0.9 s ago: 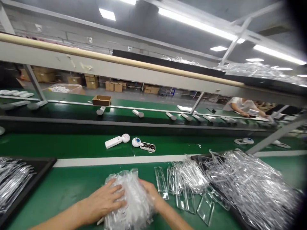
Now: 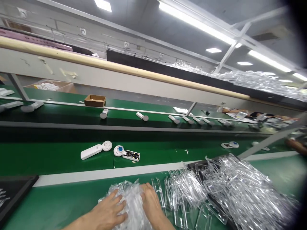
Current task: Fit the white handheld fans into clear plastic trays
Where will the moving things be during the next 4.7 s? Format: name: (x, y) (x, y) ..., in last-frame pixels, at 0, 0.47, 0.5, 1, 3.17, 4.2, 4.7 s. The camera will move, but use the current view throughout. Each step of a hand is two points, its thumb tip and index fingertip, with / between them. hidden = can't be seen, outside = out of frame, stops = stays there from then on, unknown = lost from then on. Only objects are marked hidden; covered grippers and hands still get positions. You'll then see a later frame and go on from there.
bundle of bagged clear plastic trays: (129, 206) (131, 206) (131, 206) (133, 212) (114, 214) outside (101, 224)
clear plastic bag: hidden hidden hidden hidden (77, 213) (54, 213) outside
left hand: (121, 216)/(126, 214) (110, 223)/(122, 218) (110, 223)/(122, 218) (98, 224)/(115, 209) (60, 217)/(62, 220) (27, 215)/(29, 219) outside
right hand: (146, 195)/(138, 189) (148, 190)/(146, 194) (148, 190)/(146, 194) (166, 193)/(162, 195) (126, 190)/(124, 190) (95, 196)/(99, 194) (107, 204)/(109, 204)

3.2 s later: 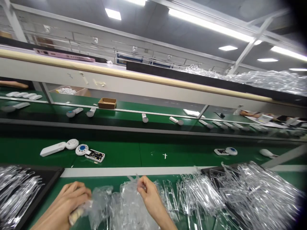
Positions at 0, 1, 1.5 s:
bundle of bagged clear plastic trays: (132, 210) (115, 226) (121, 217)
clear plastic bag: (100, 204) (84, 201) outside
left hand: (87, 205)/(88, 209) (66, 199)/(66, 203) (44, 216)/(50, 216)
right hand: (142, 189)/(139, 188) (117, 190)/(119, 189) (126, 199)/(127, 200)

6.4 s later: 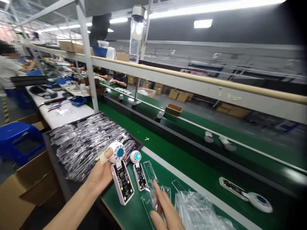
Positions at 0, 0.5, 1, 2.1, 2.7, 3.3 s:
white handheld fan: (120, 171) (144, 142) (167, 140) (142, 98) stops
white handheld fan: (138, 169) (138, 169) (138, 169) (144, 162) (154, 164) (161, 153)
clear plastic tray: hidden (144, 148) (175, 146) (143, 100) stops
clear plastic tray: hidden hidden hidden (159, 155) (165, 169) (165, 157)
left hand: (115, 148)/(119, 147) (140, 138)/(145, 140) (166, 150)/(163, 147) (139, 159)/(138, 153) (154, 158)/(151, 153) (162, 146)/(154, 141)

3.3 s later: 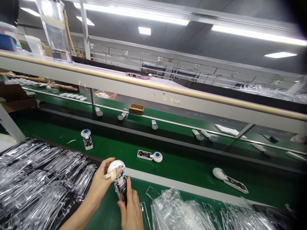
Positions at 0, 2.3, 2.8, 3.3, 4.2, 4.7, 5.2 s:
white handheld fan: (119, 181) (89, 131) (89, 131) (89, 131) (89, 131) hidden hidden
white handheld fan: (150, 156) (121, 153) (124, 163) (127, 158) (128, 149) (121, 135) (121, 135)
white handheld fan: (229, 180) (229, 180) (229, 180) (229, 180) (229, 180) (229, 180) (161, 148)
clear plastic tray: (122, 190) (90, 135) (90, 135) (90, 135) (90, 135) hidden hidden
clear plastic tray: hidden (119, 190) (124, 169) (129, 164) (133, 156) (122, 138) (122, 138)
clear plastic tray: hidden hidden hidden hidden (144, 216) (152, 195) (159, 180)
left hand: (121, 168)/(114, 160) (126, 141)/(122, 139) (127, 150)/(125, 150) (127, 148)/(127, 147) (129, 149)/(127, 150) (150, 149)/(145, 148) (157, 148)/(149, 143)
right hand: (123, 201)/(129, 177) (117, 207)/(123, 188) (125, 180)/(129, 163) (130, 179)/(135, 164) (142, 177)/(137, 177) unknown

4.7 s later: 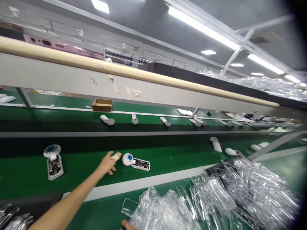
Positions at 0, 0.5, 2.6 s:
white handheld fan: (136, 162) (123, 161) (74, 158)
clear plastic tray: (124, 221) (131, 193) (78, 163)
left hand: (119, 153)/(114, 153) (125, 153)/(117, 147) (100, 167)/(96, 164)

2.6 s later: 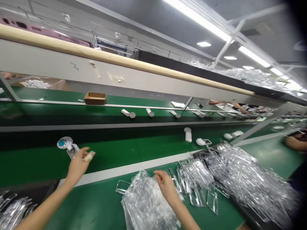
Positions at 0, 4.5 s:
right hand: (157, 176)/(153, 172) outside/(96, 228)

